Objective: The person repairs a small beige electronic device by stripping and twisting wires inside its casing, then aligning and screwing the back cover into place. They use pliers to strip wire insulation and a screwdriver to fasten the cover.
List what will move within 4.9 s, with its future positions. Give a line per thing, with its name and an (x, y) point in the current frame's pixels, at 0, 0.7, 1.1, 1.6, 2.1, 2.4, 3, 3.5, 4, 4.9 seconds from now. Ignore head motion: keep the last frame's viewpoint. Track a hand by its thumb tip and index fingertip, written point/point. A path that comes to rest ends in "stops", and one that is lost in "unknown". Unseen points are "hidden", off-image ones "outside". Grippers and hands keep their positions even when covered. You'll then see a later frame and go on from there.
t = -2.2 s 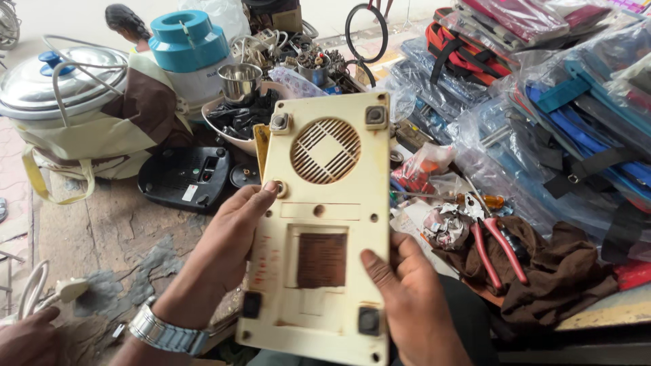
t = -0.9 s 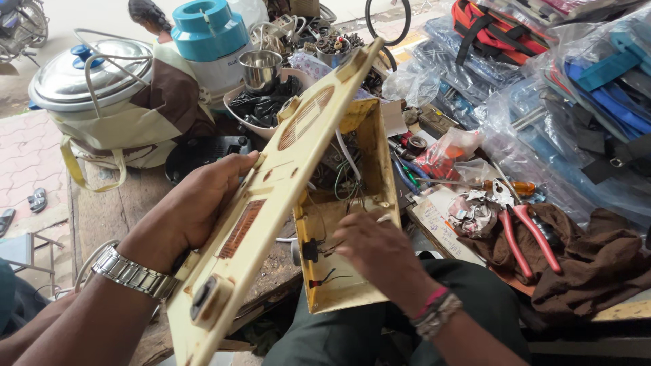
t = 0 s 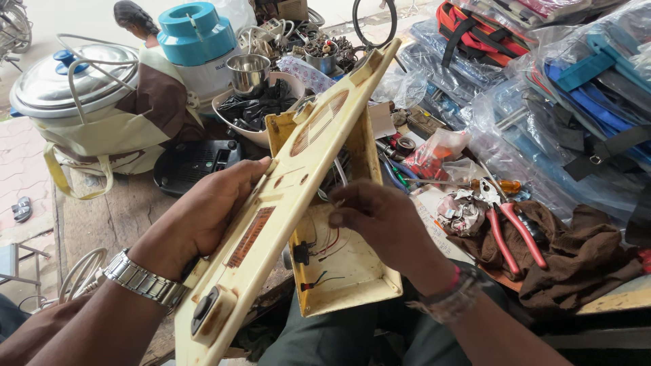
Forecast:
beige back cover with round vent: (285, 203) (297, 201) (301, 200) (300, 201) (301, 202) (303, 202) (309, 209) (296, 198) (306, 202) (296, 200)
left hand: (263, 163)/(288, 194) (280, 165)/(302, 195) (281, 163)/(299, 195) (281, 165)/(298, 195) (282, 166)/(301, 195) (282, 167)/(305, 194) (284, 168)/(306, 193) (279, 163)/(302, 191) (284, 166)/(308, 189) (278, 169)/(302, 197)
right hand: (334, 216)/(328, 206) (319, 203)/(312, 192) (318, 206)/(317, 195) (323, 193)/(313, 201) (329, 189)/(315, 201) (331, 187)/(319, 201) (325, 196)/(312, 194) (318, 200)/(311, 188) (322, 204)/(313, 196) (328, 213)/(326, 193)

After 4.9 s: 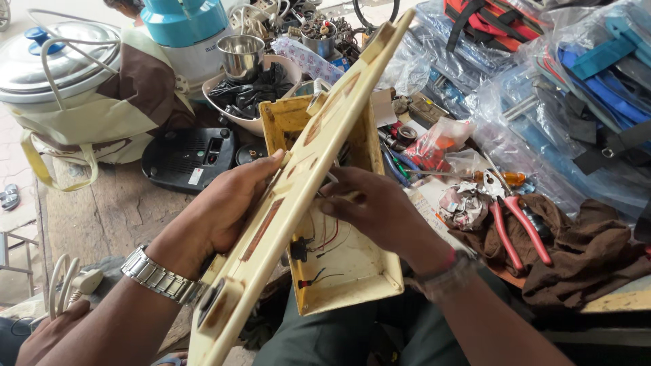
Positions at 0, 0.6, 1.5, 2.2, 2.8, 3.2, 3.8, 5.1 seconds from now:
beige back cover with round vent: (297, 189) (295, 205) (301, 200) (303, 197) (307, 204) (302, 200) (313, 204) (339, 209)
left hand: (278, 157)/(302, 186) (274, 166)/(301, 191) (279, 162)/(307, 187) (282, 162)/(309, 186) (284, 164)/(310, 188) (282, 163)/(307, 187) (287, 161)/(309, 183) (301, 210)/(275, 184)
right hand: (331, 204)/(328, 182) (345, 250)/(340, 245) (330, 189)/(322, 183) (337, 182)/(320, 184) (337, 187)/(323, 189) (341, 183)/(325, 187) (337, 183)/(327, 172) (380, 197)/(390, 175)

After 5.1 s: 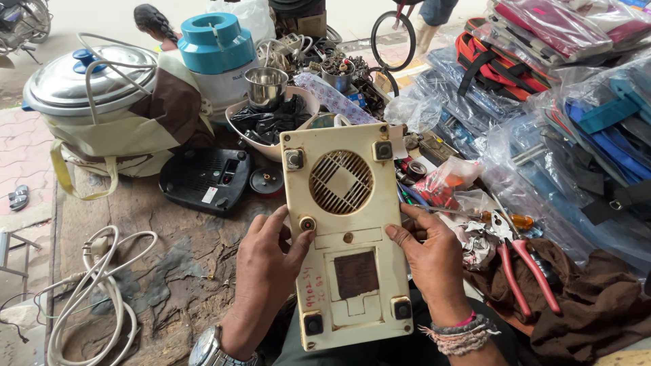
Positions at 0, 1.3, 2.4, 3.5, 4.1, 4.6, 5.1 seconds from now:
beige back cover with round vent: (347, 236) (338, 227) stops
orange-handled screwdriver: (503, 219) (503, 219) (503, 219) (503, 219) (503, 219) (479, 197) (531, 203)
left hand: (310, 234)/(286, 207) (297, 226)/(287, 199) (311, 236)/(280, 196) stops
right hand: (387, 227)/(398, 206) (393, 321)/(396, 290) (384, 329)/(399, 302) (387, 294)/(396, 251) (449, 204)/(447, 206) (468, 179)/(473, 175) (595, 193)/(600, 186)

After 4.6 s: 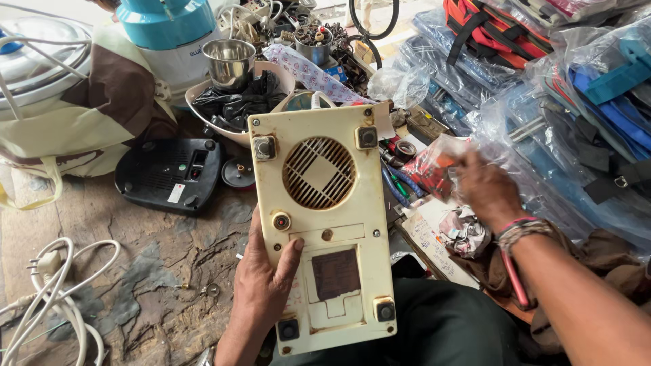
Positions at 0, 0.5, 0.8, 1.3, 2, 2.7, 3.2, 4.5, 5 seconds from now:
orange-handled screwdriver: (478, 188) (539, 198) (507, 354) (551, 302) (487, 293) (489, 293) (468, 298) (442, 311) (446, 311)
left hand: (298, 243)/(263, 201) (297, 243)/(263, 202) (302, 245)/(253, 202) (376, 250)/(380, 231) (374, 251)/(378, 231) (374, 246)/(376, 237) (374, 248)/(377, 238) stops
right hand: (462, 165)/(467, 161) (605, 181)/(610, 173) (540, 302)/(540, 285) (576, 352)/(605, 322) (527, 301)/(582, 275) (528, 302)/(585, 275) (490, 302)/(519, 263) (462, 339)/(458, 304) (452, 339)/(463, 293)

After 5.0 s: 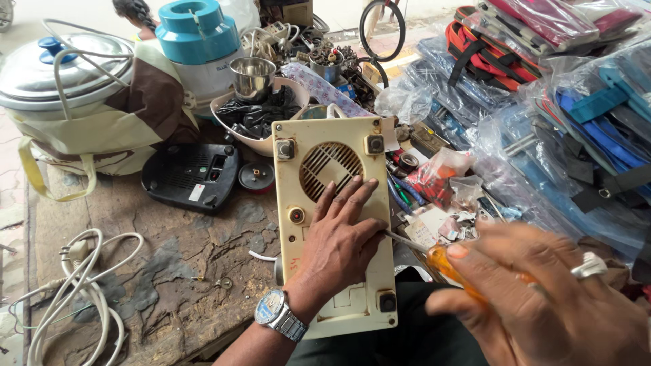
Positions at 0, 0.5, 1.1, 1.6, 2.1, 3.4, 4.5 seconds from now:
orange-handled screwdriver: (439, 258) (431, 259) (428, 261) (440, 251) (427, 253) (438, 245) (436, 228)
right hand: (445, 299)/(454, 254) (446, 323)/(436, 273) (444, 306)/(430, 274) (430, 293)/(449, 249) (441, 302)/(440, 272) (445, 274)/(464, 221) (448, 253)/(463, 204)

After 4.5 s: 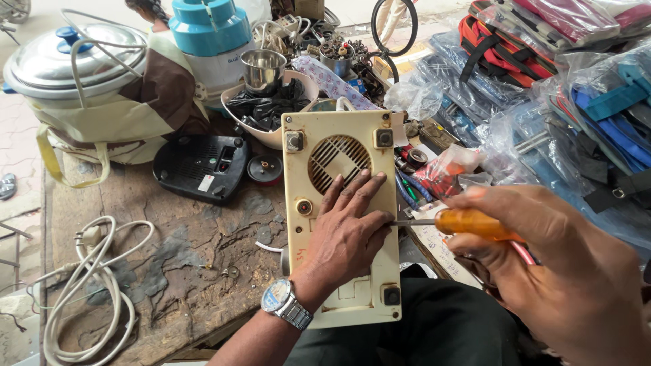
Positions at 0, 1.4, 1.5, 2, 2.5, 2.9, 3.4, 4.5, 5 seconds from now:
orange-handled screwdriver: (450, 222) (445, 239) (446, 250) (439, 244) (435, 238) (445, 249) (506, 67) (442, 40) (435, 50)
left hand: (386, 235)/(389, 222) (390, 238)/(394, 222) (390, 238)/(395, 222) (388, 239)/(394, 222) (387, 239)/(392, 220) (387, 239)/(391, 220) (396, 144)/(399, 95) (398, 147)/(385, 114) (400, 146)/(387, 112)
right hand: (461, 247)/(479, 197) (456, 277)/(461, 244) (476, 286)/(453, 268) (457, 278)/(456, 246) (448, 271)/(450, 238) (455, 263)/(481, 231) (532, 72)/(593, 7) (429, 49)/outside (420, 60)/outside

